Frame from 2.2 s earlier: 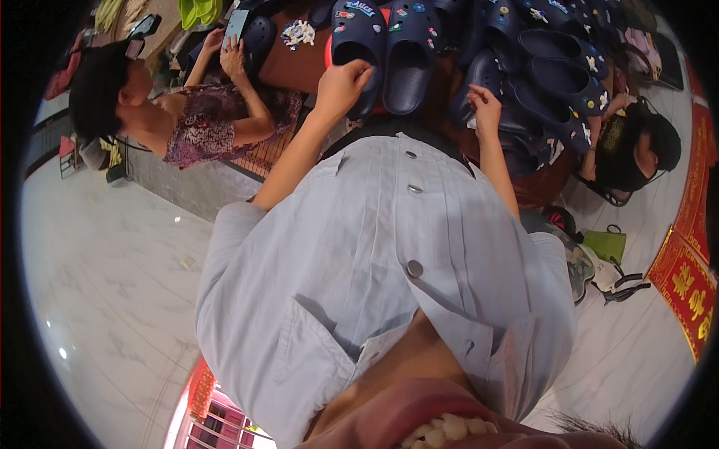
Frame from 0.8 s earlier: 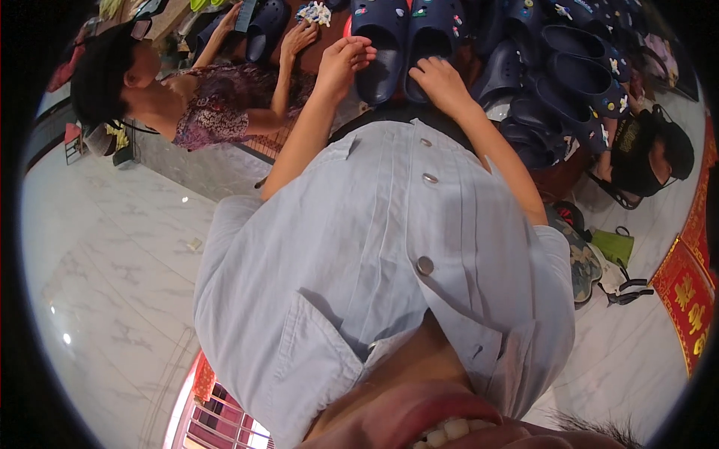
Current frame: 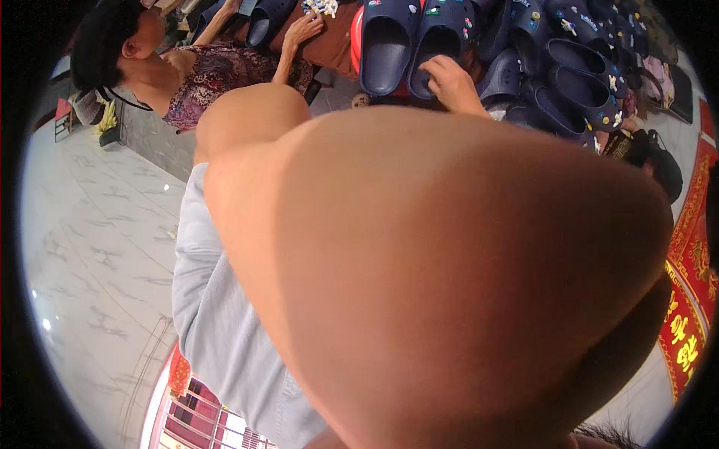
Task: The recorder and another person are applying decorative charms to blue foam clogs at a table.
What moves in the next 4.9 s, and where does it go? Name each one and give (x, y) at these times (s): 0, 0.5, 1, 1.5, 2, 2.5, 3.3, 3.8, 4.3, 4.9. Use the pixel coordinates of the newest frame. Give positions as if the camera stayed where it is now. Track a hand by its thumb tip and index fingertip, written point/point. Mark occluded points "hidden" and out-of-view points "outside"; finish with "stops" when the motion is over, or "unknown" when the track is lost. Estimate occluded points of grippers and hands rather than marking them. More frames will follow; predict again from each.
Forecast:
small blue charm: (429, 82) (451, 78) hidden hidden hidden hidden hidden hidden hidden hidden
left hand: (469, 239)/(490, 225) (519, 241)/(548, 225) (382, 32)/outside (371, 25)/(373, 1) (374, 25)/(378, 0) (362, 29)/(365, 1) (372, 27)/outside stops
right hand: (433, 79)/(425, 68) (457, 75)/(447, 68) (462, 27)/(460, 23) outside outside outside outside outside outside outside

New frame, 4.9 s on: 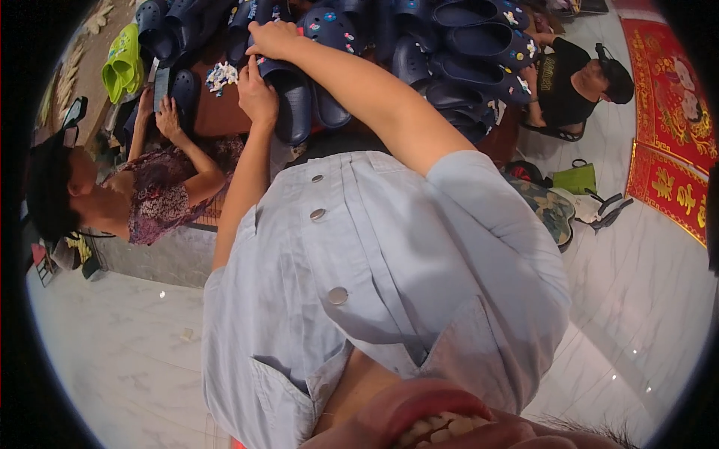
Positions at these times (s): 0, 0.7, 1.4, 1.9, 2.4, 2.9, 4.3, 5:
navy foam clog: (286, 90) (286, 91) (286, 88) (287, 85) (279, 80) (278, 79) (292, 65) (292, 65)
left hand: (264, 84)/(251, 58) (264, 84)/(252, 58) (264, 85)/(251, 59) (263, 83)/(251, 55) (279, 82)/(251, 58) (266, 63)/(247, 70) (338, 85)/(327, 89) (308, 41)/(297, 43)
right hand: (246, 57)/(257, 34) (251, 50)/(251, 39) (254, 56)/(251, 46) (252, 55)/(251, 44) (260, 29)/(257, 25) (291, 95)/(302, 80) (348, 72)/(342, 83) (328, 35)/(349, 36)

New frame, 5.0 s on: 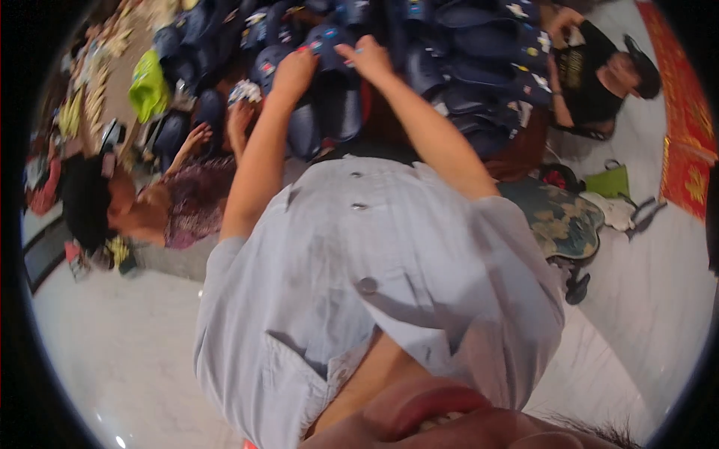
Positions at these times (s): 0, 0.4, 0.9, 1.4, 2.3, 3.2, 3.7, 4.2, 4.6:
left hand: (319, 58)/(309, 60) (315, 60)/(310, 63) (307, 64)/(303, 69) (327, 62)/(308, 66) (330, 58)/(309, 67) (311, 60)/(311, 63) (307, 61)/(315, 68) (332, 78)/(327, 66) (325, 75)/(322, 73)
right hand: (338, 50)/(360, 49) (352, 53)/(359, 53) (349, 58)/(355, 59) (342, 61)/(355, 55) (349, 57)/(357, 55) (355, 60)/(364, 54) (358, 71)/(363, 66) (354, 68)/(364, 70) (366, 64)/(365, 72)

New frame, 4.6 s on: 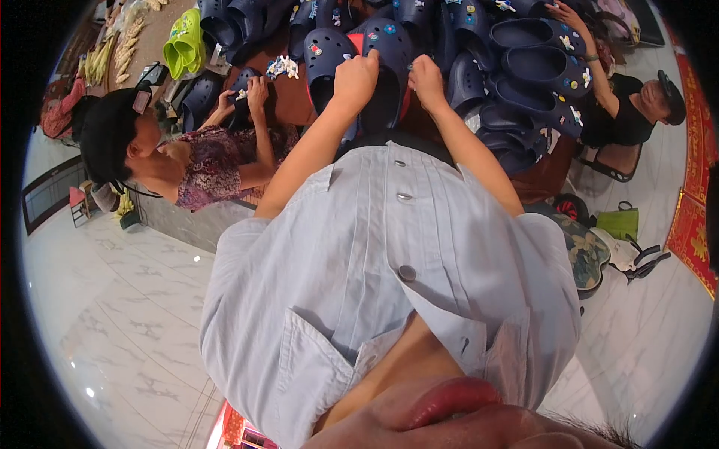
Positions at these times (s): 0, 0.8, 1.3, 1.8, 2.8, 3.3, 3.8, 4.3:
navy foam clog: (388, 74) (386, 72) (384, 70) (385, 69) (395, 58) stops
left hand: (373, 64)/(370, 62) (386, 34)/(362, 26) (381, 36)/(362, 33) (373, 38)/(362, 36) (432, 91)/(439, 82) (441, 100)/(441, 94) (416, 85)/(424, 73) (328, 88)/(308, 69)
right hand: (413, 63)/(411, 70) (400, 22)/(406, 27) (378, 29)/(391, 20) (387, 29)/(389, 23) (424, 64)/(415, 72) (439, 71)/(430, 77) (433, 72)/(428, 71) (433, 79)/(430, 69)

